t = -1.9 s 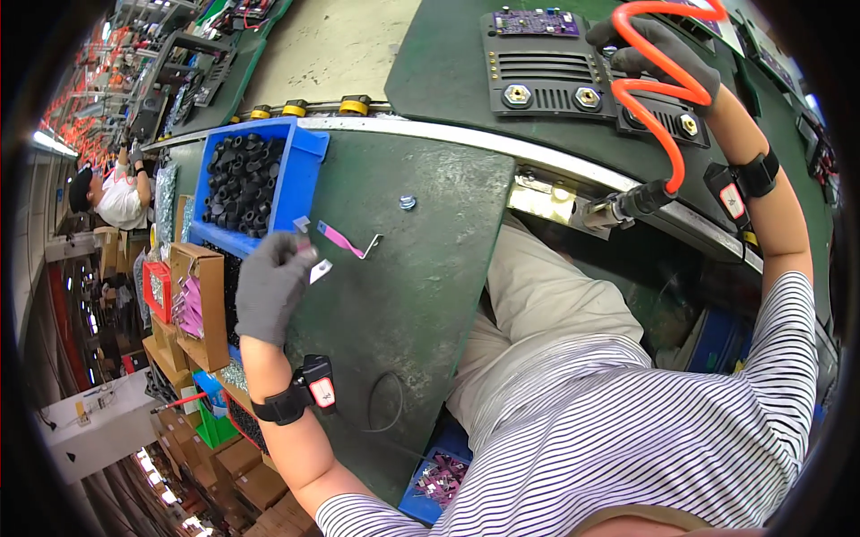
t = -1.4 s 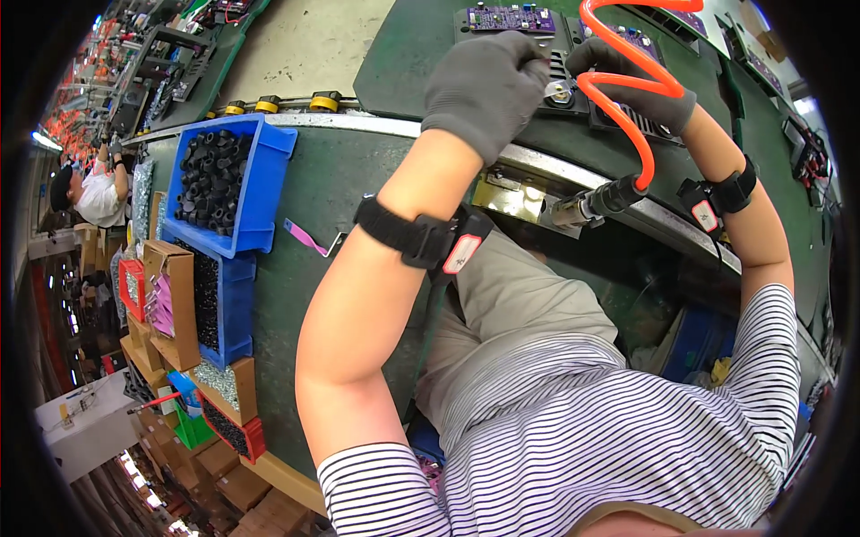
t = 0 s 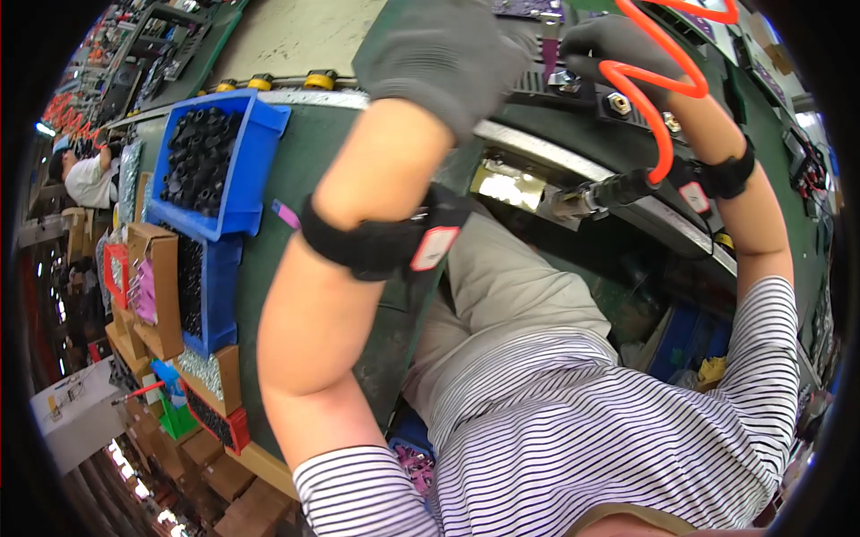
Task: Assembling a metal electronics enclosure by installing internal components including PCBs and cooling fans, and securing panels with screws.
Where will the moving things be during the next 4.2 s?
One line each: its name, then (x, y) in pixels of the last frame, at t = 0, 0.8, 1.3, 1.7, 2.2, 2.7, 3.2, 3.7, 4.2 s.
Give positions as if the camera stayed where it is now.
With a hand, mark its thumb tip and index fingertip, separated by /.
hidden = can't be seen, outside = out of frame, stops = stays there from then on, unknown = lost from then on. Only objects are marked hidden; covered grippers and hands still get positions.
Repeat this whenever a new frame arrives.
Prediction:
pink-sleeved metal strip: (288, 215) (307, 225) (395, 179) (654, 81) (685, 89) (688, 87) (683, 86) (679, 85) (674, 85)
silver bolt: hidden hidden hidden (704, 106) (672, 119) hidden hidden hidden (673, 119)
left hand: (517, 15)/outside (285, 231)/(285, 201) (362, 199)/(357, 187) (638, 72)/(630, 63) (680, 96)/(664, 82) (683, 92)/(677, 80) (680, 90)/(672, 84) (662, 91)/(648, 77) (374, 213)/(360, 181)
right hand: (577, 71)/(564, 57) (402, 178)/(365, 189) (569, 96)/(532, 73) (710, 123)/(701, 95) (689, 131)/(674, 116) (676, 128)/(667, 115) (681, 111)/(681, 107) (685, 97)/(686, 93) (704, 171)/(715, 166)

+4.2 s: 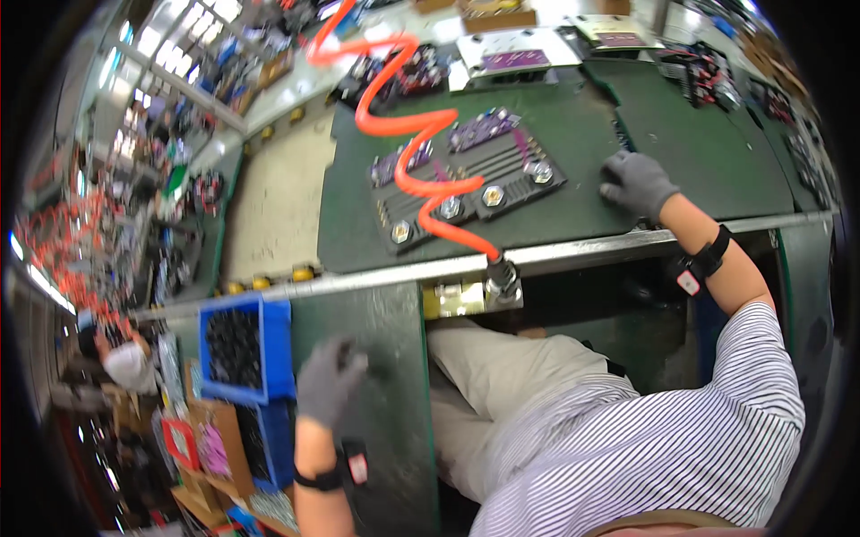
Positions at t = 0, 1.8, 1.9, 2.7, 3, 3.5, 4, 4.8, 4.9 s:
grey metal enclosure panel with honeycomb vent: hidden hidden (831, 340) (826, 327) (773, 313) outside (389, 427) (352, 402) (351, 400)
grey metal enclosure panel with slotted vent: hidden hidden hidden hidden hidden (276, 533) outside (378, 463) (380, 452)
left hand: (364, 359)/(350, 341) (405, 317)/(368, 282) (405, 319)/(367, 280) (420, 326)/(372, 276) (447, 333)/(412, 291) (375, 507)/(349, 485) outside (445, 495)/(395, 481) (447, 485)/(394, 473)
right hand: (602, 183)/(612, 169) (819, 296)/(827, 294) (818, 292)/(826, 290) (831, 270)/(828, 251) (778, 360)/(775, 275) (543, 498)/(511, 489) (421, 353)/(404, 354) (415, 355)/(388, 331) (412, 365)/(386, 342)

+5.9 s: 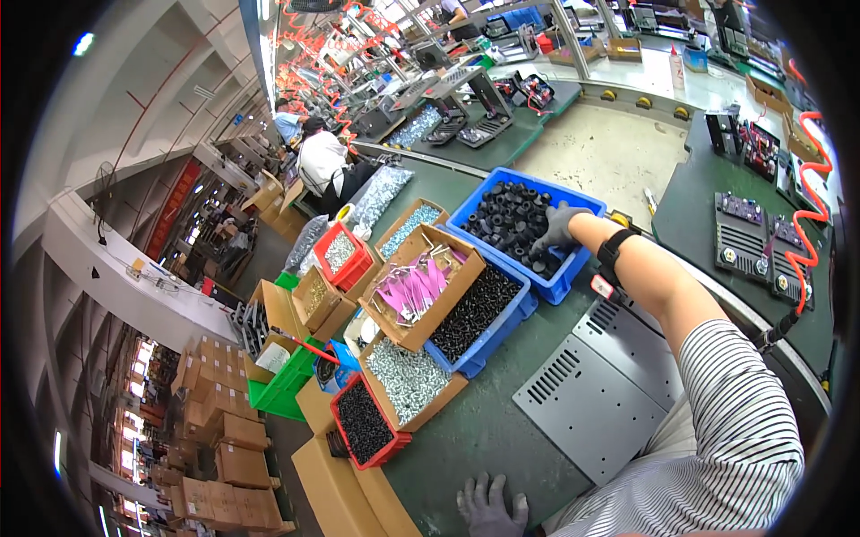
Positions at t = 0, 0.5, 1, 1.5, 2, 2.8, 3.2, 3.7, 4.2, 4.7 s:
handful of black rubber feet: hidden hidden (544, 250) (546, 247) (536, 220) (572, 387) (604, 378) (603, 378) (588, 383) (582, 383)
left hand: (524, 498)/(500, 476) (519, 497)/(500, 479) (517, 493)/(500, 476) (520, 491)/(503, 474) (519, 492)/(503, 475) (526, 470)/(505, 444) (598, 406)/(583, 357) (574, 408)/(566, 375) (533, 416)/(509, 384) (553, 429)/(554, 400)
right hand: (535, 254)/(554, 217) (544, 271)/(556, 234) (558, 263)/(540, 238) (563, 260)/(545, 249) (537, 236)/(531, 218) (600, 413)/(573, 392) (639, 384)/(616, 336) (670, 355)/(657, 337) (629, 305)/(617, 294) (588, 366)/(576, 360)

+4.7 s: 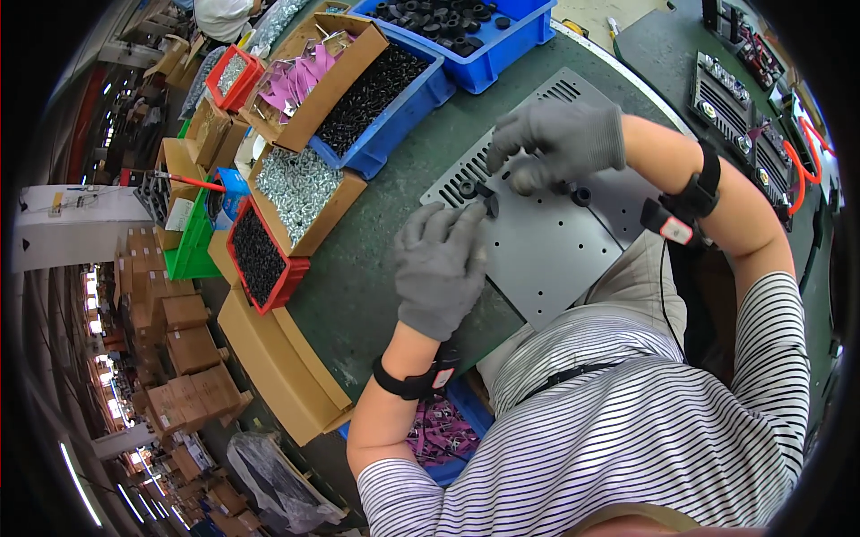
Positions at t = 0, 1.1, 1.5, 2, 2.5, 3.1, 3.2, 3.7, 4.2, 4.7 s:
handful of silver screws: hidden hidden hidden hidden (298, 198) (264, 217) (261, 221) (252, 226) (263, 207) (300, 190)
pneumatic screwdriver with orange coiled hose: (757, 218) (757, 218) (757, 218) (757, 218) (757, 218) (728, 216) (730, 217) (731, 217) (729, 219) (736, 217)
left hand: (476, 247)/(476, 207) (522, 243)/(504, 188) (417, 253)/(391, 217) (313, 200)/(298, 186) (308, 198)/(308, 194) (259, 196)/(270, 181) (255, 201)/(265, 185) (241, 202)/(245, 187) (246, 180)/(260, 169) (515, 161)/(510, 143)
right hand: (522, 167)/(505, 158) (576, 170)/(578, 159) (557, 187)/(563, 177) (582, 156)/(576, 145) (708, 258)/(705, 257) (720, 240)/(721, 215) (720, 239)/(721, 212) (717, 240)/(719, 217) (714, 241)/(715, 222) (712, 241)/(717, 214)

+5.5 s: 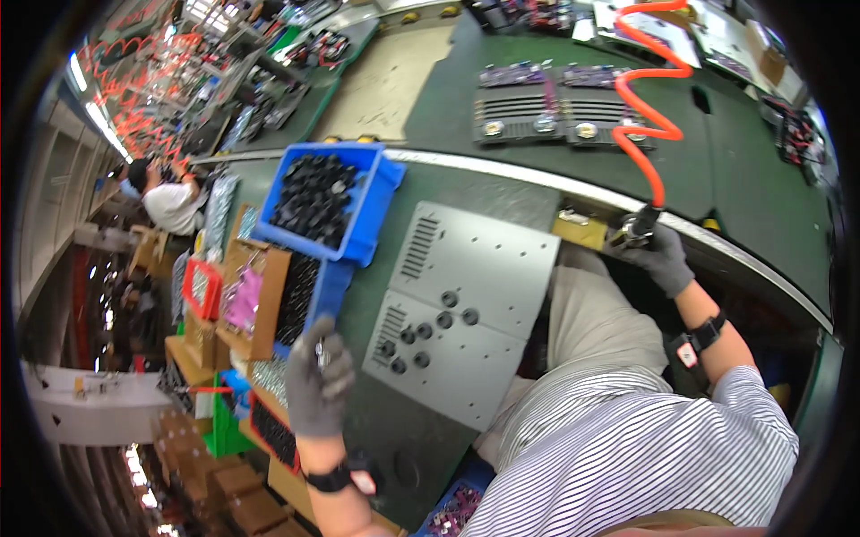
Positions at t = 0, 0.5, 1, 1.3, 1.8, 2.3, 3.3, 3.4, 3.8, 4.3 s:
handful of silver screws: (322, 356) (414, 412) (426, 419) (428, 422) (432, 419) hidden hidden hidden hidden hidden
pneumatic screwdriver with orange coiled hose: (634, 231) (552, 279) (449, 333) (424, 339) (420, 355) (421, 344) (321, 333) (319, 325) (303, 333) (300, 345)
left hand: (306, 333)/(327, 322) (393, 388)/(416, 373) (407, 396)/(408, 375) (412, 398)/(415, 383) (414, 396)/(422, 378) (421, 400)/(433, 387) (393, 346)/(382, 327) (383, 354)/(370, 336) (394, 362)/(383, 349) (396, 361)/(387, 353)
right hand: (623, 254)/(624, 228) (588, 254)/(525, 168) (419, 376)/(351, 308) (396, 386)/(314, 336) (412, 385)/(321, 330) (411, 403)/(346, 306) (336, 330)/(321, 304) (326, 329)/(314, 302) (305, 352)/(297, 329) (312, 375)/(304, 358)

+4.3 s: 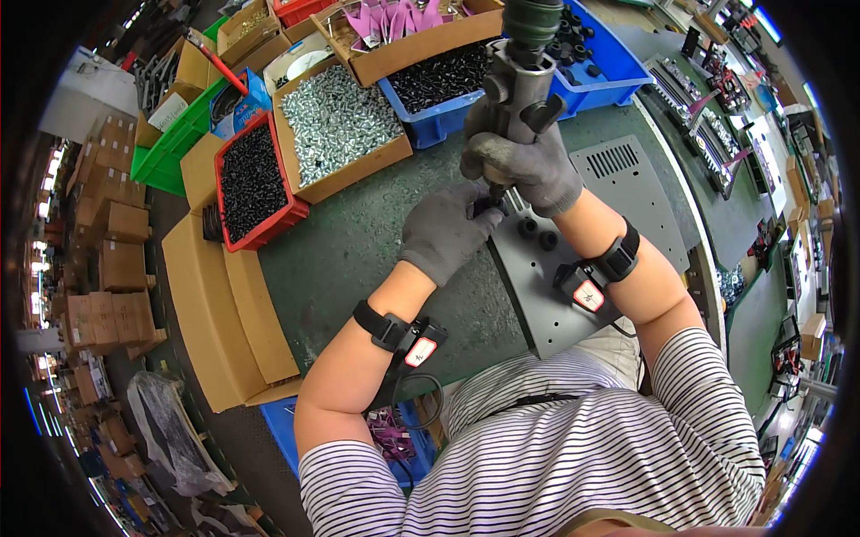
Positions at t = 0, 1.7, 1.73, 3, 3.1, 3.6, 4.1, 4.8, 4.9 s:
handful of silver screws: hidden hidden hidden (502, 175) (483, 174) (481, 239) (554, 274) (587, 287) (586, 288)
pneumatic screwdriver with orange coiled hose: (513, 105) (726, 190) (722, 187) (590, 84) (590, 83) (681, 126) (753, 236) (765, 272) (764, 262)
left hand: (494, 218)/(482, 203) (553, 222)/(543, 212) (544, 211)/(530, 201) (525, 148)/(527, 140) (502, 144)/(512, 138) (496, 208)/(509, 185) (559, 223)/(580, 253) (600, 239)/(608, 281) (604, 243)/(600, 276)
right hand: (471, 144)/(465, 120) (730, 183)/(706, 146) (727, 174)/(702, 137) (562, 114)/(561, 99) (560, 113)/(559, 97) (671, 136)/(648, 84) (741, 254)/(726, 183) (759, 295)/(753, 227) (761, 282)/(751, 216)

